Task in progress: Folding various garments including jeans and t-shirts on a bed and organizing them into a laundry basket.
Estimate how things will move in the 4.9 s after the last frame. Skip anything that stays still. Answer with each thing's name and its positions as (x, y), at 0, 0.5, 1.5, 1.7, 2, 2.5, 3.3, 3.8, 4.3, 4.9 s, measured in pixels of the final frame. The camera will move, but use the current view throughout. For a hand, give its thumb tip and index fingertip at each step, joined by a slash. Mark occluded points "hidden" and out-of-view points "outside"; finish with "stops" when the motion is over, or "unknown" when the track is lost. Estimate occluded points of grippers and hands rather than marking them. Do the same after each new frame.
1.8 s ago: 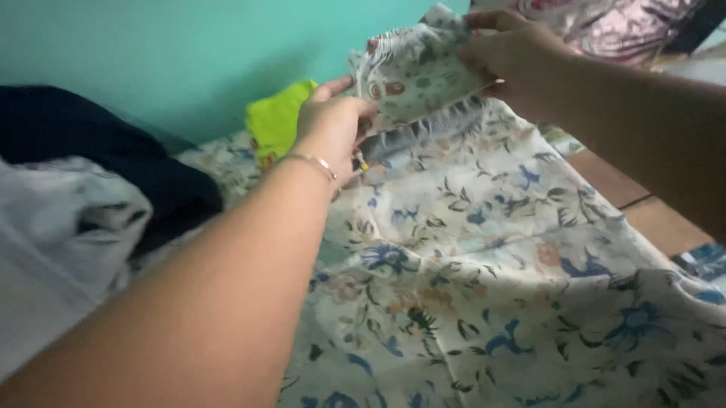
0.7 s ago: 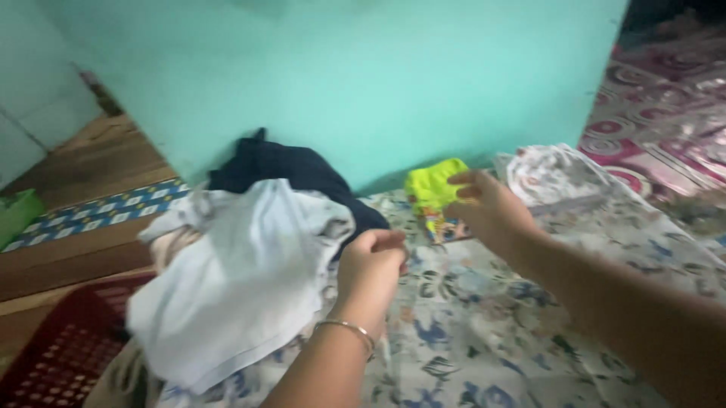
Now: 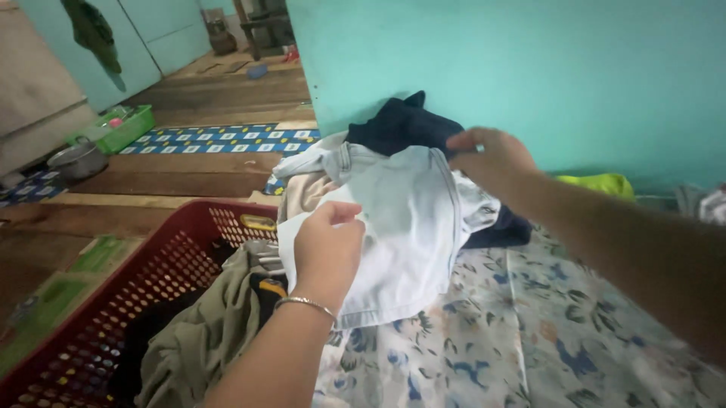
light blue denim shorts: (380, 232) (386, 222) (329, 256) (336, 268) (331, 260) (352, 239) (368, 246) (326, 256) (454, 274) (534, 346)
dark navy garment: (408, 130) (416, 121) (486, 176) (468, 203) (469, 208) (499, 218) (503, 219) (455, 173) (499, 210) (499, 210)
left hand: (354, 221)/(354, 212) (414, 256)/(391, 207) (407, 282)/(406, 223) (411, 264)/(404, 223) (390, 240)/(392, 228) (291, 245)/(272, 242) (368, 225)/(377, 186) (349, 278)/(362, 240) outside (430, 334)/(382, 270)
right hand: (453, 166)/(453, 150) (434, 149)/(459, 172) outside outside (551, 228)/(565, 230) (526, 206)/(522, 195) (496, 280)/(490, 192) (440, 183)/(443, 134) (544, 201)/(521, 211) outside

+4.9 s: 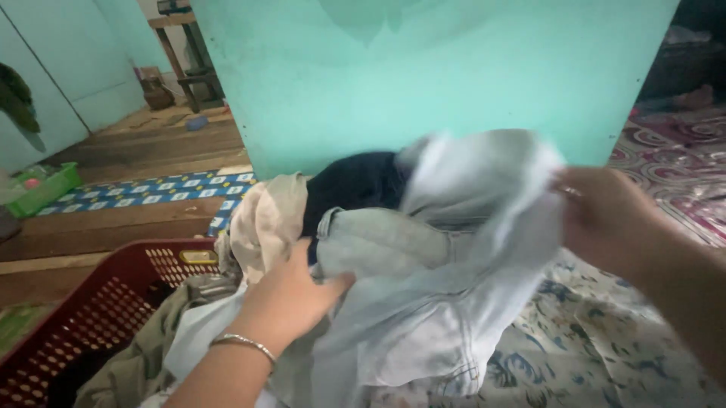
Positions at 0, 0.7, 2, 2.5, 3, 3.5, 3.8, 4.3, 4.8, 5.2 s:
light blue denim shorts: (420, 278) (436, 314) (359, 313) (411, 306) (464, 226) (429, 280) (430, 284) (440, 301) (442, 316) (461, 318)
left hand: (345, 279)/(308, 241) (353, 276)/(335, 270) (170, 335)/(139, 322) (463, 268)/(463, 218) (428, 154)/(401, 140) (363, 305)/(324, 271) (362, 241)/(353, 240) (369, 331)/(370, 326) (358, 330)/(341, 336) (444, 290)/(446, 258)
right hand: (553, 232)/(533, 216) (436, 282)/(446, 251) (505, 309)/(529, 251) (477, 259)/(495, 235) (623, 92)/(644, 65) (560, 291)/(566, 309) (502, 323)/(506, 337) (454, 257)/(475, 206) (456, 255)/(444, 238) (441, 226)/(451, 224)

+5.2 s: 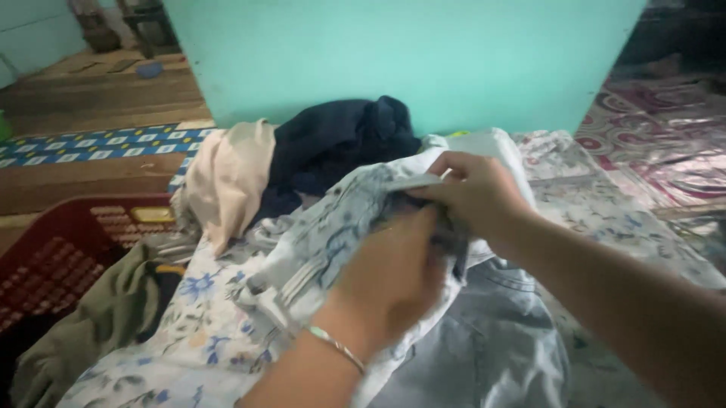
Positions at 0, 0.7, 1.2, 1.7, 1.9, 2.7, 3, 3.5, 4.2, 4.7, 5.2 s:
light blue denim shorts: (437, 289) (417, 280) (416, 275) (410, 291) (409, 293) (398, 272) (398, 265) (379, 234) (393, 231) (413, 263) (413, 263)
left hand: (421, 260)/(422, 225) (361, 297)/(345, 256) (350, 198)/(339, 206) (359, 191)/(368, 196) (351, 196)/(355, 201) (261, 219)/(255, 193) (440, 264)/(444, 248) (281, 143)/(278, 126) (254, 242)/(231, 273) (373, 248)/(363, 203) (422, 296)/(407, 237)
right hand: (418, 191)/(428, 190) (454, 189)/(458, 178) (447, 155)/(451, 157) (400, 235)/(402, 213) (418, 224)/(416, 215) (524, 310)/(501, 280) (497, 296)/(483, 281) (588, 229)/(580, 225) (642, 206)/(647, 218) (539, 248)/(541, 224) (535, 278)/(530, 236)

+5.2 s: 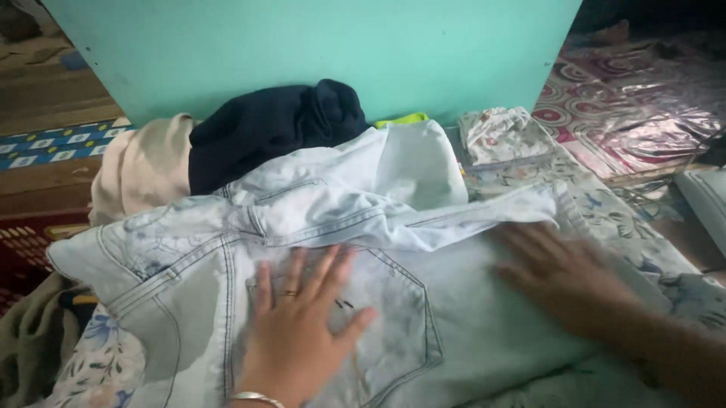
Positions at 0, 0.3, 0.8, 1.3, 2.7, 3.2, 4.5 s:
light blue denim shorts: (363, 278) (363, 278) (359, 262) (327, 230) (398, 275) (409, 282) (382, 289)
left hand: (372, 315)/(352, 248) (231, 191)/(230, 183) (287, 199)/(270, 172) (282, 71)/(270, 53) (244, 356)/(264, 330) (296, 264)/(266, 224) (333, 384)/(335, 342)
right hand: (497, 277)/(491, 229) (496, 173)/(497, 170) (369, 226)/(372, 220) (332, 121)/(308, 34) (586, 223)/(587, 212) (553, 209)/(561, 208) (573, 282)/(606, 229)

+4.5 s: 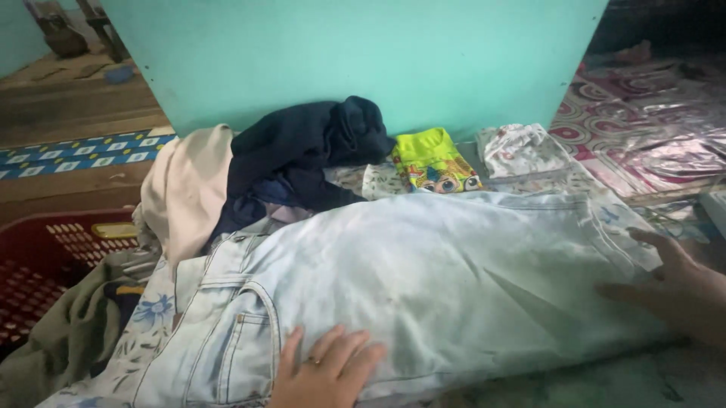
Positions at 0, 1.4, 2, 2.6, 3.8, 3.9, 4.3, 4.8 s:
light blue denim shorts: (408, 289) (410, 290) (378, 288) (372, 61) (419, 294) stops
left hand: (360, 377)/(363, 337) (378, 384)/(385, 363) outside/(306, 376) (169, 91)/(193, 66) (382, 265)/(356, 216) (429, 270)/(418, 214) (326, 268)/(280, 239) (302, 329)/(256, 295)
right hand: (597, 293)/(631, 243) (630, 367)/(602, 310) (647, 212)/(636, 190) (695, 78)/(695, 67) (511, 223)/(515, 198) (462, 226)/(466, 202) (517, 229)/(519, 201) (528, 280)/(528, 244)

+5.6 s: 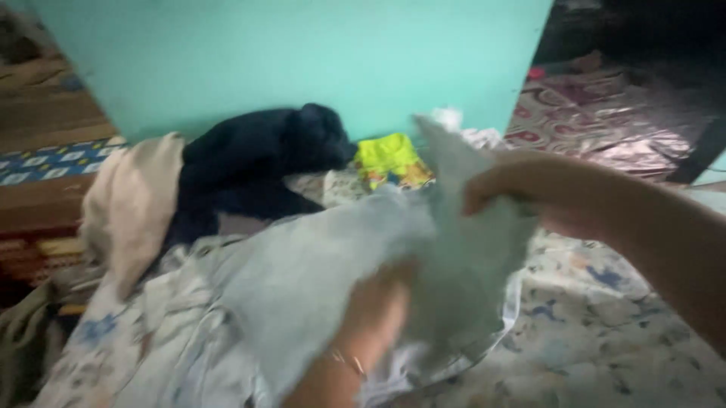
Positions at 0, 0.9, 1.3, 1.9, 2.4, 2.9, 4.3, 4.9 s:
light blue denim shorts: (346, 283) (292, 303) (298, 295) (298, 295) (351, 268) (362, 257) (341, 299) (363, 285)
left hand: (409, 273)/(410, 256) (369, 251)/(344, 205) (384, 282)/(340, 235) (366, 277)/(349, 234) (385, 268)/(353, 223) (364, 231)/(394, 217) (331, 283)/(325, 239) (316, 275)/(295, 239)
right hand: (479, 212)/(465, 203) (366, 211)/(363, 192) (356, 255)/(342, 214) (431, 303)/(424, 268) (427, 237)/(422, 213) (349, 265)/(337, 208) (350, 299)/(343, 252) (372, 242)/(374, 240)

